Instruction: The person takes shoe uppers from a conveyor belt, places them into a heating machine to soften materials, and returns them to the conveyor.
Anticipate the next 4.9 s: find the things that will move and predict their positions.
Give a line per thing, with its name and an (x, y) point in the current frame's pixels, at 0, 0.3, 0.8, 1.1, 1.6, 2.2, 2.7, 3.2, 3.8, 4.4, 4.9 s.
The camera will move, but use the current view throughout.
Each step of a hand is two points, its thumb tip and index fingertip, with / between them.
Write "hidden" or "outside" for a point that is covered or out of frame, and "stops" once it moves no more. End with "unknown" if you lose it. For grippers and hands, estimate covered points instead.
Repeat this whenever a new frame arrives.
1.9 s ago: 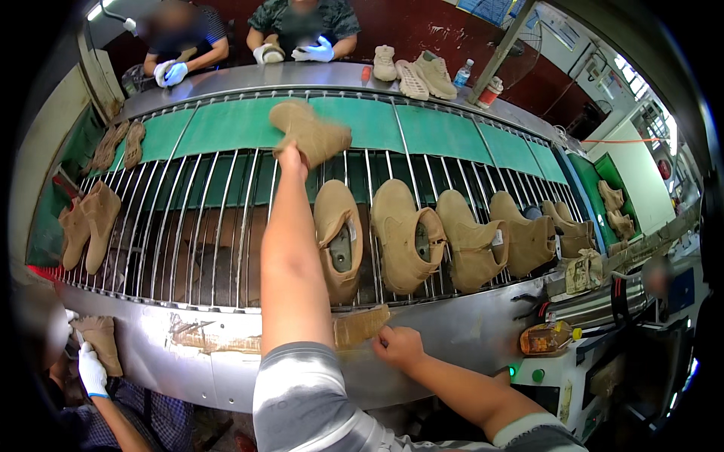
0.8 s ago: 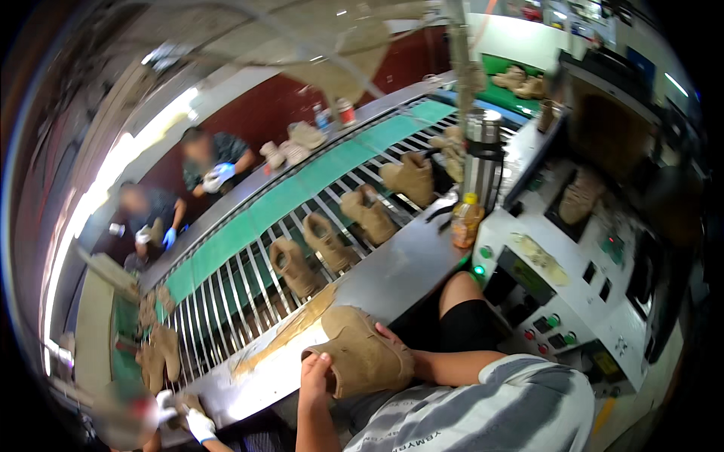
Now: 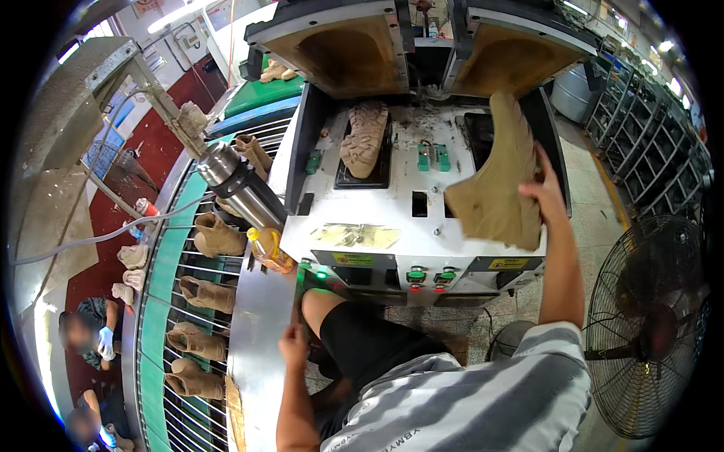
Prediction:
tan suede boot: (501, 181) (518, 133) (509, 140) (503, 141) (500, 138) (503, 141) (503, 141) (503, 141) hidden hidden hidden
tan suede boot: (363, 138) (363, 138) (363, 138) (363, 138) (363, 138) (363, 138) (363, 138) (363, 138) (372, 140) (382, 117) (296, 244)
left hand: (299, 328)/(301, 328) (269, 340)/(269, 342) (272, 341)/(272, 343) (271, 343)/(271, 346) (274, 342)/(274, 344) (439, 307)/(441, 303) (441, 302)/(442, 300) (395, 287)/(393, 286) (268, 341)/(267, 342) (267, 343)/(268, 344) (302, 308)/(304, 279)
right hand: (520, 189)/(533, 145) (513, 114)/(523, 99) (500, 120)/(513, 106) (493, 130)/(513, 115) (492, 156)/(506, 132) (546, 263)/(549, 272) (525, 279)/(525, 282) (455, 307)/(462, 306) (353, 127)/(385, 101) (373, 93)/(396, 73) (318, 252)/(318, 210)

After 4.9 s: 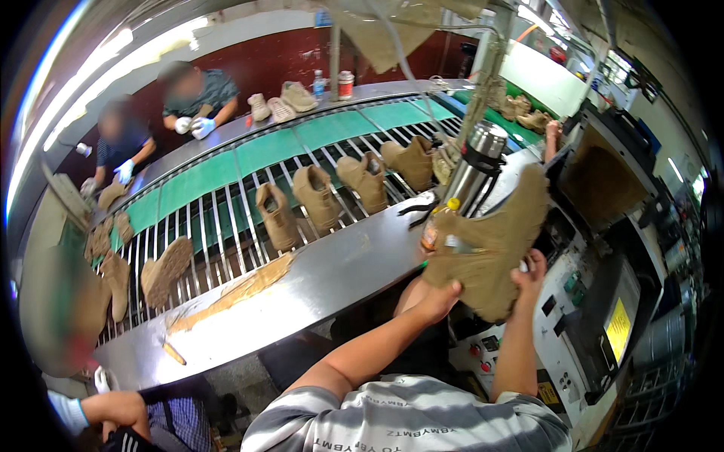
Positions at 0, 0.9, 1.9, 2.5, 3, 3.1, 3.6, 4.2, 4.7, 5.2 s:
tan suede boot: (492, 249) (234, 219) (252, 223) stops
tan suede boot: (166, 272) (166, 272) (176, 259) (172, 252) (306, 287) (350, 279) (469, 274) (526, 252) (572, 229) (559, 231)
left hand: (456, 286)/(467, 271) (248, 231)/(234, 221) (172, 277)/(166, 261) (178, 280)/(152, 261) (300, 311)/(321, 293) (341, 307)/(359, 295) (390, 305)/(397, 303) (387, 276)/(386, 280) (342, 278)/(342, 284) (338, 281)/(339, 285)
right hand: (514, 272)/(530, 250) (296, 283)/(302, 282) (297, 288)/(303, 289) (294, 287)/(300, 287) (334, 272)/(308, 275) (377, 270)/(344, 264) (477, 293)/(461, 267) (526, 261)/(536, 240) (582, 213)/(600, 224) (560, 223)/(581, 229)

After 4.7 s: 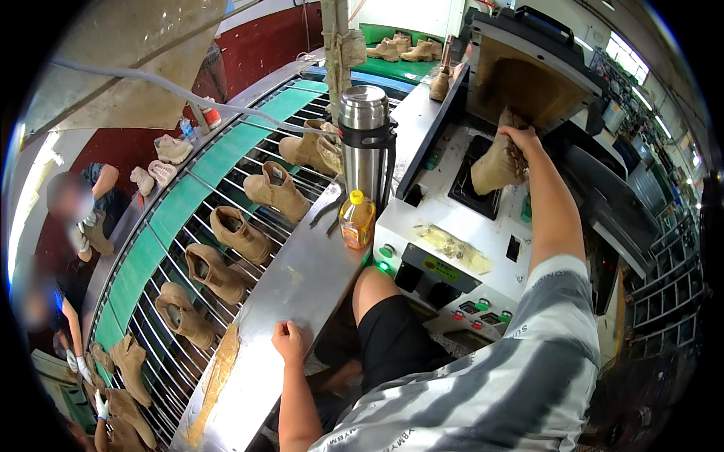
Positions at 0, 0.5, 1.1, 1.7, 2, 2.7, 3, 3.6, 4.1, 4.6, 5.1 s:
tan suede boot: hidden (582, 229) (582, 229) (581, 224) (603, 227) (267, 332) (193, 387) (167, 338) (173, 333) (173, 326) (173, 326)
tan suede boot: (501, 156) (487, 165) (493, 183) stops
tan suede boot: (131, 367) (131, 367) (131, 367) (131, 367) (131, 367) (131, 367) (131, 367) (131, 367) (131, 367) (131, 356) (136, 392)
left hand: (289, 322)/(292, 327) (288, 325)/(291, 329) (307, 303)/(303, 298) (325, 301)/(336, 294) (277, 352)/(285, 343) (276, 406)/(260, 366) (209, 428)/(195, 407) (166, 354)/(156, 351) (178, 348)/(159, 344) (153, 379)/(143, 387) (128, 392)/(116, 389)
right hand: (503, 129)/(528, 130) (482, 149)/(509, 144) (516, 208)/(527, 195) (576, 226)/(595, 213) (605, 240)/(633, 233) (332, 371)/(314, 321) (240, 390)/(220, 369) (249, 368)/(236, 355) (246, 368)/(234, 354) stops

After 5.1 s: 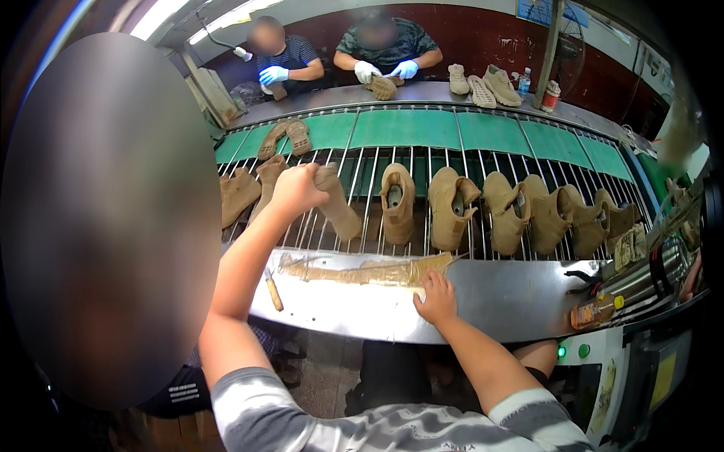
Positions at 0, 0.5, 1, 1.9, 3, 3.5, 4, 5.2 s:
tan suede boot: (655, 394) (655, 394) (655, 394) (655, 394) (655, 394) (655, 394) (655, 394) (653, 367)
tan suede boot: (336, 203) (438, 361) (564, 420) hidden hidden hidden hidden hidden
left hand: (322, 192)/(312, 177) (404, 284)/(416, 284) (540, 420)/(560, 374) (536, 412)/(533, 408) (536, 413)/(532, 409) (512, 429)/(512, 424) outside (489, 327)/(483, 328)
right hand: (417, 295)/(424, 277) (469, 345)/(419, 350) (571, 416)/(555, 388) unknown

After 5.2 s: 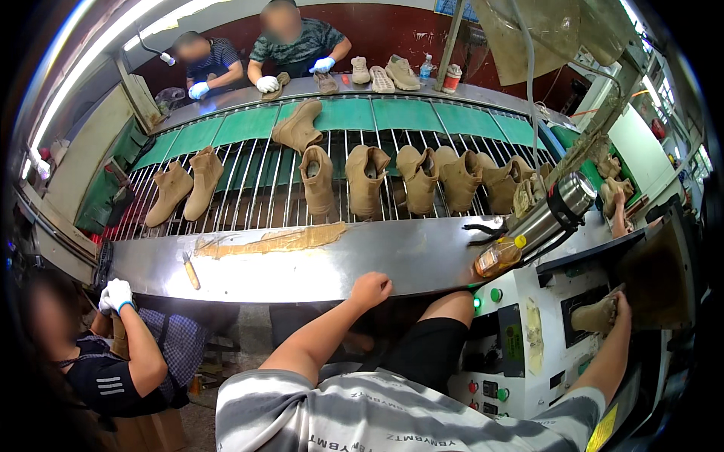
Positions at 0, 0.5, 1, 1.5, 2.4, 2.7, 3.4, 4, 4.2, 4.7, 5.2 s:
tan suede boot: (596, 313) (594, 325) (320, 263) (255, 185) (280, 184) stops
tan suede boot: (299, 125) (299, 125) (299, 125) (299, 125) (299, 125) (312, 118) (311, 115) (320, 270) (357, 313) (446, 348) (490, 328)
left hand: (388, 283)/(383, 285) (439, 314)/(447, 309) (300, 295)/(326, 271) (259, 194)/(254, 189) (310, 169)/(306, 170) (326, 144)/(317, 136) (303, 101)/(303, 107) (289, 244)/(293, 262) (334, 312)/(328, 326) (368, 361)/(357, 353) (445, 331)/(458, 325)
right hand: (614, 292)/(613, 299) (624, 337)/(612, 322) (370, 304)/(376, 281) (394, 318)/(398, 311) (360, 233)/(366, 237) (356, 234)/(364, 239) (353, 235)/(360, 240) (348, 262)/(316, 264) (392, 300)/(361, 292) (467, 366)/(463, 327) (483, 353)/(522, 313)

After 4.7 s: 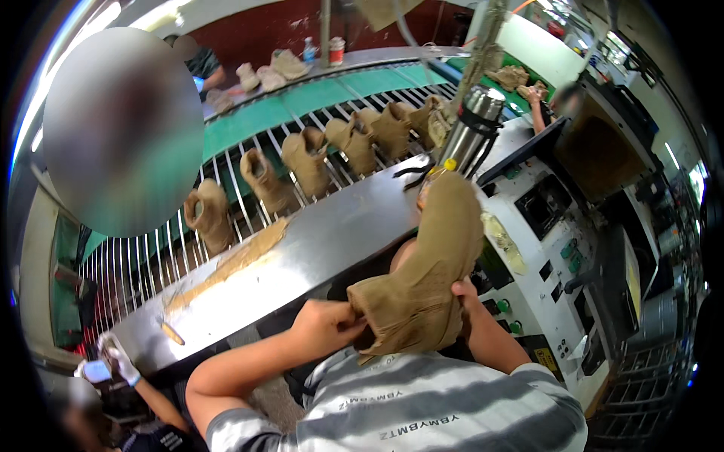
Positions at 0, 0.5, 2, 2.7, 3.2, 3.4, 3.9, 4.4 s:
tan suede boot: (424, 277) (451, 247) (552, 206) (555, 197) (549, 196) (549, 196) hidden hidden
left hand: (363, 326)/(349, 324) (417, 267)/(426, 258) (356, 231)/(355, 233) (354, 222)/(355, 220) (429, 216)/(437, 221) (417, 227)/(429, 233) (371, 243)/(382, 245) (465, 317)/(475, 288)
right hand: (453, 287)/(431, 259) (462, 270)/(478, 223) (557, 191)/(574, 201) (534, 199)/(553, 188) (586, 273)/(606, 267) (597, 298)/(618, 301) (617, 296)/(639, 303) (576, 339)/(593, 313)

